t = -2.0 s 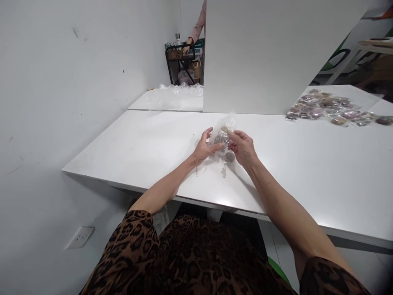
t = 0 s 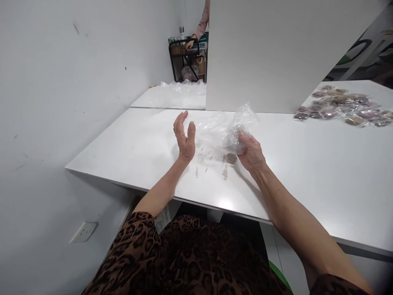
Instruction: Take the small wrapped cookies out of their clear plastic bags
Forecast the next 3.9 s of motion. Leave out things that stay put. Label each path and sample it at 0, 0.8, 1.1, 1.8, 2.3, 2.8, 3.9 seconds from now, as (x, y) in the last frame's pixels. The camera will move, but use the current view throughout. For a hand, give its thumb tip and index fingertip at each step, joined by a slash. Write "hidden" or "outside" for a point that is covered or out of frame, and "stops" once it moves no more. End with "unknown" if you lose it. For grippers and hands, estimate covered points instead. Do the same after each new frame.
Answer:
clear plastic bag: (227, 134) (233, 139) (231, 146) (244, 156) (230, 179) (227, 173) (234, 175)
left hand: (193, 121)/(188, 112) (223, 143)/(226, 143) (218, 133)/(216, 138) (229, 157)/(231, 156) (225, 157)/(229, 150) (225, 133)/(216, 138) (234, 147)/(224, 151)
right hand: (239, 132)/(237, 131) (251, 128)/(237, 133) (258, 126)/(234, 132) unknown

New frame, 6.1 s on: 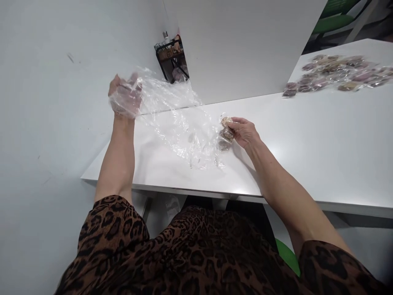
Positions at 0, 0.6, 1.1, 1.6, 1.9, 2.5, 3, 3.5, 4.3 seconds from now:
gray-brown wrapped cookie: (224, 145) (224, 145) (221, 139) (218, 132) (222, 132) (203, 125) (205, 126) (208, 128) (214, 133)
yellow wrapped cookie: (227, 123) (236, 118) (238, 119) (237, 117) (226, 121) (225, 130) (229, 128) (226, 136) hidden
dark brown wrapped cookie: (228, 134) (235, 131) (237, 132) (235, 130) (225, 130) (203, 127) (204, 127) (207, 130) (213, 134)
right hand: (225, 124)/(232, 119) (234, 121)/(242, 116) (234, 123)/(243, 118) (232, 120)/(243, 116) (226, 120)/(235, 120) (220, 133)/(227, 127) (224, 134)/(232, 129) (220, 136)/(231, 139) (274, 92)/(282, 92)

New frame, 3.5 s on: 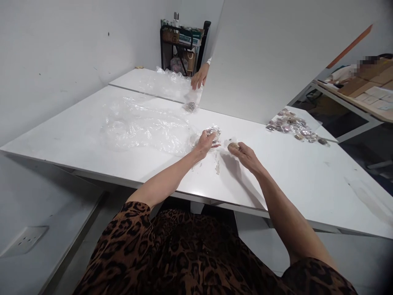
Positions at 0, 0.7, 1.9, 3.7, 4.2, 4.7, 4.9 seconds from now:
clear plastic bag: (146, 127) (146, 127) (146, 127) hidden (122, 104) stops
gray-brown wrapped cookie: (213, 134) (217, 140) (235, 159) (238, 157) (246, 155) hidden hidden
dark brown wrapped cookie: (214, 135) (218, 141) (237, 160) (239, 156) (248, 155) hidden hidden
left hand: (217, 131)/(213, 132) (219, 136)/(218, 135) (237, 151)/(230, 146) unknown
right hand: (228, 146)/(234, 151) (272, 123)/(276, 125) (233, 162)/(234, 157) (238, 155)/(237, 154) (247, 152)/(248, 152) (283, 125)/(289, 125) (254, 141)/(259, 141)

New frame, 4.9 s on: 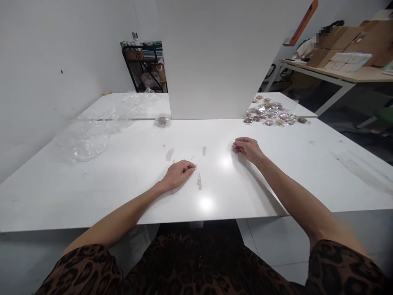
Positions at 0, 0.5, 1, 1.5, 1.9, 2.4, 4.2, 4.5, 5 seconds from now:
clear plastic bag: (163, 121) (163, 121) (163, 123) (175, 141) (190, 157) (196, 148) (193, 152) (201, 152) (202, 152)
left hand: (194, 169)/(195, 170) (189, 163)/(192, 165) (187, 160)/(192, 161) (176, 151)/(176, 144) (192, 164)/(186, 143) (188, 140)/(194, 143) (186, 146)/(181, 144) (187, 144)/(187, 147) (182, 146)/(181, 149)
right hand: (232, 143)/(237, 141) (174, 130)/(176, 126) (164, 127)/(167, 124) (179, 139)/(188, 142) (195, 153)/(201, 156) (203, 147)/(203, 141) (200, 156)/(199, 151) (217, 137)/(217, 141) (220, 140)/(219, 146)

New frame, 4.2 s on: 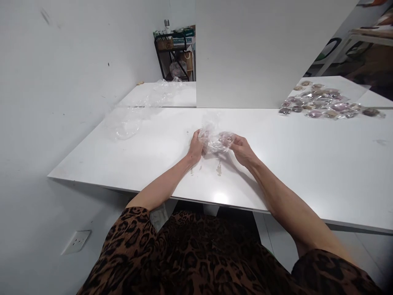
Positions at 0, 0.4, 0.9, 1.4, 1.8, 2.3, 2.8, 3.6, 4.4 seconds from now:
clear plastic bag: (215, 138) (223, 138) (225, 138) (228, 149) (225, 172) (232, 170) (239, 162) (256, 156) (250, 148)
yellow wrapped cookie: hidden hidden hidden (210, 141) (207, 151) hidden hidden hidden hidden
dark purple wrapped cookie: hidden hidden hidden (197, 136) (206, 142) (222, 144) hidden hidden hidden
left hand: (208, 132)/(204, 130) (210, 130)/(210, 133) (204, 132)/(203, 134) (188, 126)/(190, 129) (198, 123)/(196, 130) (206, 125)/(207, 131) (217, 138)/(216, 136) (220, 145)/(220, 138) (219, 150)/(222, 141)
right hand: (222, 142)/(222, 137) (244, 124)/(242, 128) (247, 125)/(245, 133) unknown

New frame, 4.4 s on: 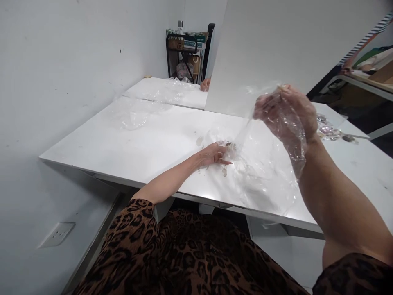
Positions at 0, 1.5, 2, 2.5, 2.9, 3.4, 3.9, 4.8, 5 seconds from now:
clear plastic bag: (267, 152) (305, 123) (276, 119) (264, 152) (161, 50) (153, 71) (165, 102) (145, 110) (146, 110)
dark purple wrapped cookie: hidden (223, 168) (223, 168) (223, 168) (223, 168) (223, 168) (225, 170) (221, 159) (220, 156)
left hand: (228, 152)/(231, 144) (214, 129)/(215, 127) (197, 106)/(207, 108) (217, 126)/(215, 122) (126, 20)/(125, 12) (123, 51)/(121, 45) (153, 91)/(153, 86) (151, 103)/(152, 102) (152, 104)/(152, 104)

